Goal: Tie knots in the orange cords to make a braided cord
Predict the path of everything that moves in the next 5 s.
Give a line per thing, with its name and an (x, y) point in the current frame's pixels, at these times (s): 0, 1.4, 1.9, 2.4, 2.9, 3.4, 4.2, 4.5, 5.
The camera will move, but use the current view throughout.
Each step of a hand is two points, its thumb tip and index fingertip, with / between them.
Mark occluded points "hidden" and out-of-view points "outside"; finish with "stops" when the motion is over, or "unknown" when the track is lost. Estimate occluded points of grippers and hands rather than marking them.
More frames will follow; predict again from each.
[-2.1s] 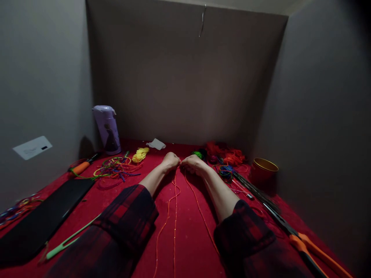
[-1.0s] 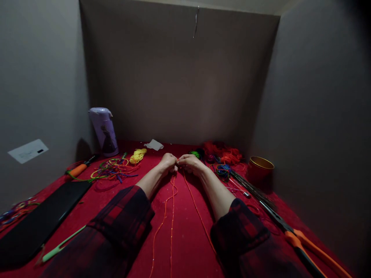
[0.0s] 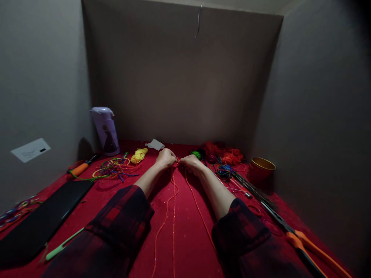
bunch of orange cords: (175, 194) (186, 185) (188, 185) (190, 186) (186, 193) (179, 197) stops
left hand: (176, 161)/(177, 161) (178, 162)/(181, 164) (182, 163)/(180, 164) (181, 164)/(179, 164) (180, 160)/(177, 162) (178, 161)/(176, 162) (177, 163)/(177, 165) (175, 164)/(176, 164) (177, 174)/(178, 174)
right hand: (179, 163)/(181, 165) (179, 162)/(182, 163) (180, 165)/(184, 164) (181, 163)/(185, 165) (177, 175)/(181, 176) (191, 218)/(203, 222) (177, 163)/(178, 165) stops

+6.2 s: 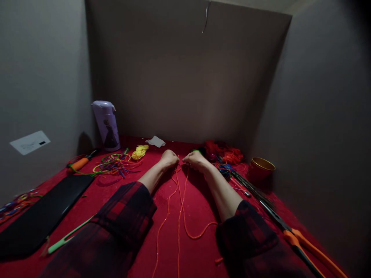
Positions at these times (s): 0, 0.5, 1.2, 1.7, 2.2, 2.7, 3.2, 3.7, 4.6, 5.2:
right hand: (182, 161)/(185, 163) (180, 154)/(183, 161) (177, 160)/(180, 162) (181, 162)/(183, 164) (179, 161)/(182, 163) (180, 161)/(184, 162) (179, 172)/(180, 173) (181, 153)/(180, 161) (179, 160)/(183, 162) (180, 161)/(185, 162)

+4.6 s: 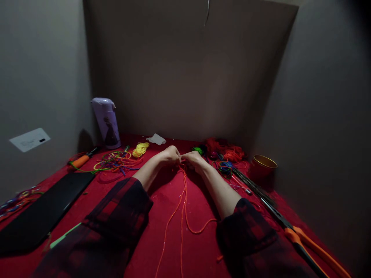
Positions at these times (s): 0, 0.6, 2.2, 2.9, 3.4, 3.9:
bunch of orange cords: (185, 194) (185, 194) (185, 191) (186, 191) (196, 185) (194, 181)
right hand: (180, 158)/(184, 160) (180, 158)/(185, 160) (180, 158)/(185, 160) (183, 159)/(186, 163) (262, 236)/(277, 253) (197, 167)/(196, 171)

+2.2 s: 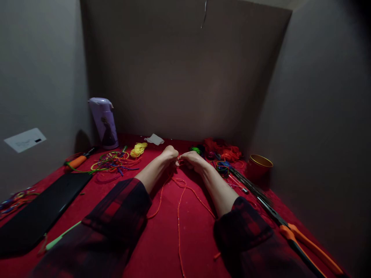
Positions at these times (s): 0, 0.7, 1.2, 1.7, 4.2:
bunch of orange cords: (183, 191) (184, 191) (194, 184) (192, 181) (177, 194)
right hand: (178, 158)/(183, 160) (181, 159)/(184, 163) (258, 233)/(272, 249) (195, 167)/(194, 171) (179, 154)/(178, 162)

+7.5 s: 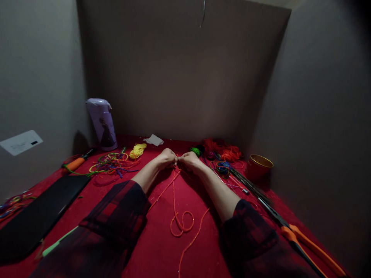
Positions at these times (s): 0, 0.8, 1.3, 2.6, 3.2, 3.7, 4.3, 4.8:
bunch of orange cords: (174, 197) (174, 197) (175, 197) (168, 188) (168, 187) (181, 192) (182, 196) (181, 196)
left hand: (178, 161)/(178, 162) (182, 156)/(181, 158) (177, 151)/(178, 151) unknown
right hand: (176, 158)/(181, 161) (179, 160)/(182, 162) (179, 161)/(186, 160) (179, 160)/(184, 161) (183, 167)/(186, 168) (176, 219)/(185, 228) (179, 158)/(182, 163) (180, 161)/(184, 162)

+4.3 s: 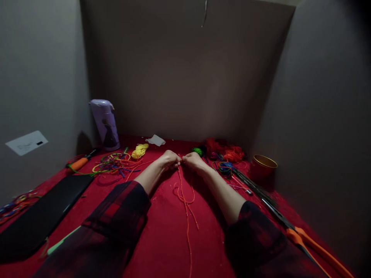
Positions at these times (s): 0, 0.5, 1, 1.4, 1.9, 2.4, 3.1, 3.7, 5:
left hand: (180, 161)/(181, 162) (180, 165)/(181, 165) (189, 145)/(188, 155) (183, 160)/(183, 163) (182, 160)/(180, 162) (182, 161)/(179, 162) (183, 158)/(180, 160) (180, 156)/(180, 157) (175, 161)/(176, 163)
right hand: (181, 158)/(183, 163) (182, 161)/(186, 163) (183, 161)/(188, 163) (182, 161)/(186, 163) (183, 161)/(188, 162) (185, 158)/(185, 160) (185, 155)/(185, 162) (178, 165)/(179, 170) (181, 161)/(184, 162)

